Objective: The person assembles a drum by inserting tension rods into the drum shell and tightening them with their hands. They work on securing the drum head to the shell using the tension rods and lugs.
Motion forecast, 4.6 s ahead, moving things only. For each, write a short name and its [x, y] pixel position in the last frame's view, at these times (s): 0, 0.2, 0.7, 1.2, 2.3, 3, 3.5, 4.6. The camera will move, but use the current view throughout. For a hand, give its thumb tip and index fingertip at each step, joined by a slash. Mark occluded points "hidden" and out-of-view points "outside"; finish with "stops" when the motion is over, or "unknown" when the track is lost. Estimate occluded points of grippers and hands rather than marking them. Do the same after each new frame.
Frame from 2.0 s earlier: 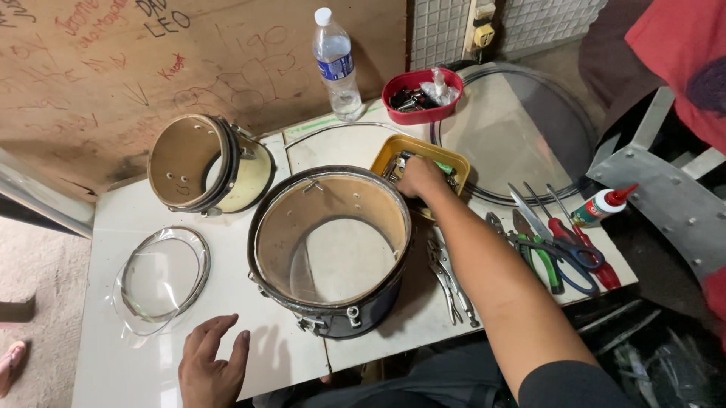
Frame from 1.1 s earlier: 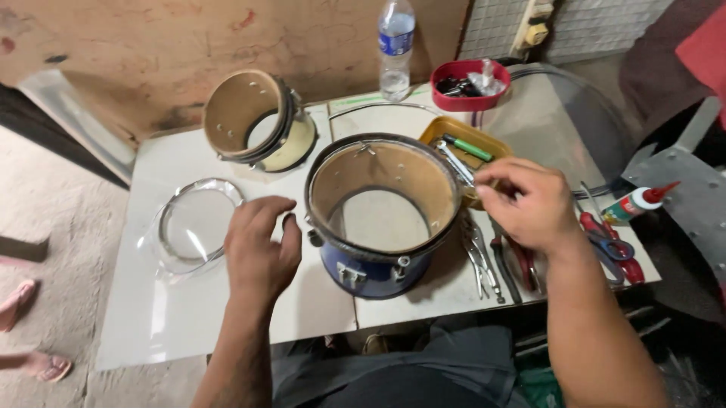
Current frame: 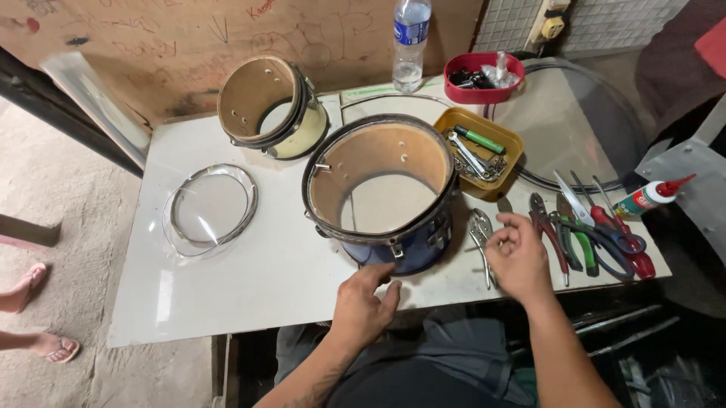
metal tension rod: [481, 270] [431, 288] [408, 277] [384, 237] [369, 247] [337, 259] [345, 248] [401, 264]
left hand: [395, 285]/[393, 267] [423, 300]/[421, 283] [396, 288]/[409, 268] [381, 235]/[384, 227] [368, 248]/[366, 243] [325, 258]/[321, 256] [334, 249]/[328, 246] [397, 273]/[395, 272]
right hand: [489, 248]/[499, 221] [445, 295]/[446, 259] [424, 286]/[425, 259] [429, 287]/[427, 275] [481, 171]/[476, 167] [470, 166]/[471, 162] [471, 158]/[465, 155] [413, 269]/[412, 258]

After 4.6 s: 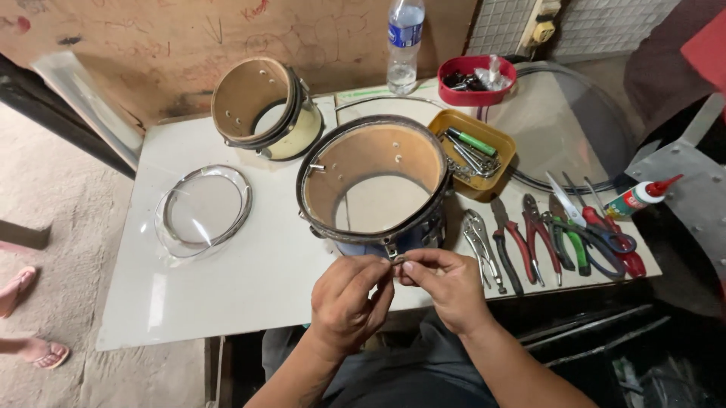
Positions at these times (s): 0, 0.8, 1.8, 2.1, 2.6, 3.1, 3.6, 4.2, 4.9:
metal tension rod: [394, 262] [380, 246] [375, 240] [373, 244] [380, 236] [383, 243] [387, 242] stops
left hand: [389, 270]/[387, 269] [373, 247]/[375, 242] [372, 248]/[374, 244] [364, 249]/[363, 247] [371, 235]/[374, 233] [380, 238]/[380, 234] [380, 237]/[383, 231] [379, 243]/[385, 242] [373, 244]/[381, 246]
right hand: [406, 267]/[405, 257] [409, 269]/[403, 261] [392, 238]/[380, 233] [396, 246]/[389, 242] [391, 241]/[391, 234] [392, 247]/[387, 242] [414, 262]/[412, 253] [403, 264]/[400, 254] [399, 260]/[397, 250]

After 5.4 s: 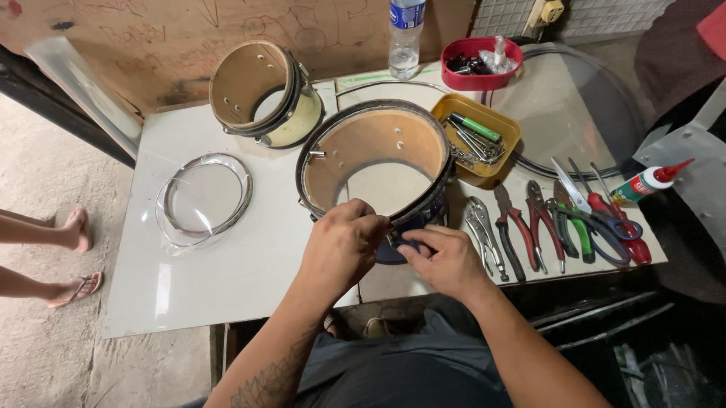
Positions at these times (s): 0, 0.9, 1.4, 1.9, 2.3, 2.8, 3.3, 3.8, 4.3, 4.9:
left hand: [374, 232]/[384, 233] [378, 225]/[384, 229] [376, 228]/[383, 225] [378, 230]/[383, 225] [378, 232]/[385, 226] [353, 227]/[355, 215] stops
right hand: [402, 249]/[401, 238] [396, 249]/[397, 237] [396, 250]/[398, 238] [397, 248]/[398, 237] [399, 248]/[397, 236] [390, 240]/[394, 235] stops

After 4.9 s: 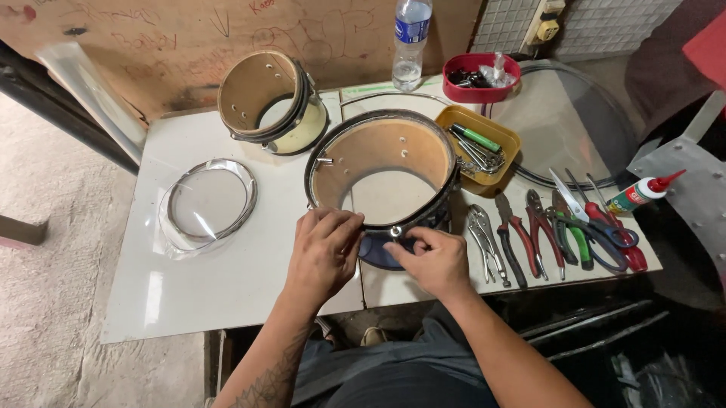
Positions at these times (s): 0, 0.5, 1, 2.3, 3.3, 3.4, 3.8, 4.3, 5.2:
blue drum with black hoop: [382, 185] [382, 185] [382, 185] [383, 187] [374, 184] [364, 185] [358, 195] [369, 190] [381, 190]
metal tension rod: [396, 232] [396, 233] [398, 233] [397, 233] [408, 227] [416, 219] [438, 191] [438, 191] hidden
left hand: [362, 232]/[365, 218] [361, 232]/[364, 219] [362, 232]/[365, 219] [310, 237]/[299, 221] [328, 240]/[322, 234] [336, 256]/[329, 251] [379, 293]/[369, 272] [408, 298]/[398, 266] [417, 300]/[419, 292]
right hand: [394, 247]/[406, 241] [395, 246]/[404, 245] [394, 249]/[407, 242] [399, 243]/[405, 241] [404, 237]/[410, 234] [416, 231]/[417, 226] [436, 206]/[439, 195] [462, 152]/[463, 150] [479, 256]/[479, 253]

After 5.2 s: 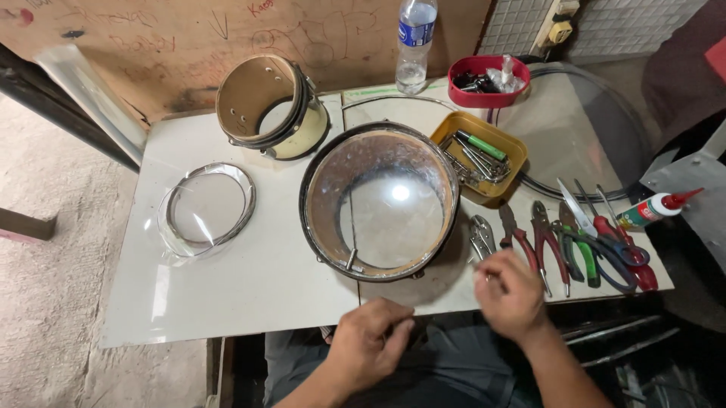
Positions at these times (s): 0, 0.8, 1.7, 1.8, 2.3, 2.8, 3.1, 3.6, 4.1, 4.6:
metal tension rod: [479, 254] [421, 314] [402, 274] [419, 266] [451, 291] [416, 302] [413, 294] [412, 287] [415, 282] [422, 272]
left hand: [411, 322]/[413, 313] [415, 322]/[414, 314] [397, 289]/[391, 279] [417, 278]/[412, 267] [447, 318]/[446, 312] [411, 326]/[412, 320] [410, 317]/[414, 310] [408, 311]/[416, 305] [405, 293]/[415, 281] [412, 278]/[409, 283]
right hand: [478, 275]/[478, 270] [507, 205]/[506, 192] [487, 150]/[490, 144] [484, 174]/[482, 168] [455, 284]/[453, 274] [423, 295]/[422, 286] [417, 287]/[417, 280] [416, 282]/[416, 273] [425, 284]/[424, 275] [425, 285]/[430, 272]

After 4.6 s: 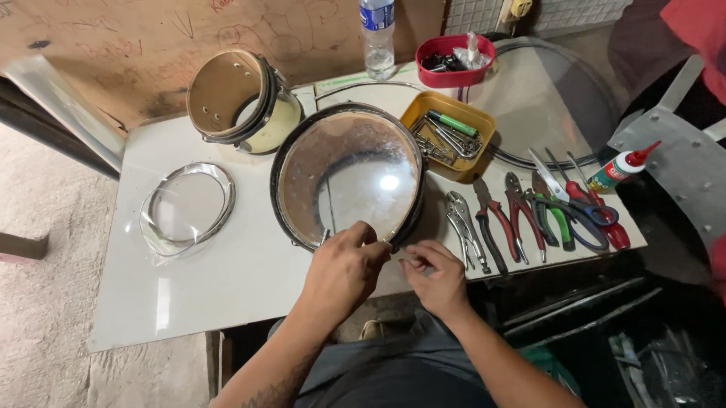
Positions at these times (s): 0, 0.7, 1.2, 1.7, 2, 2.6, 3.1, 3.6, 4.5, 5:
left hand: [383, 251]/[381, 257] [389, 253]/[385, 258] [389, 254]/[391, 253] [382, 250]/[393, 249] [382, 250]/[395, 248] [361, 261]/[365, 256] stops
right hand: [403, 262]/[407, 249] [386, 249]/[392, 252] [388, 253]/[400, 257] [384, 251]/[394, 258] [389, 249]/[395, 256] [392, 252]/[396, 252] [391, 254]/[399, 255] [390, 253]/[394, 253] [386, 253]/[400, 255] [388, 253]/[398, 258]

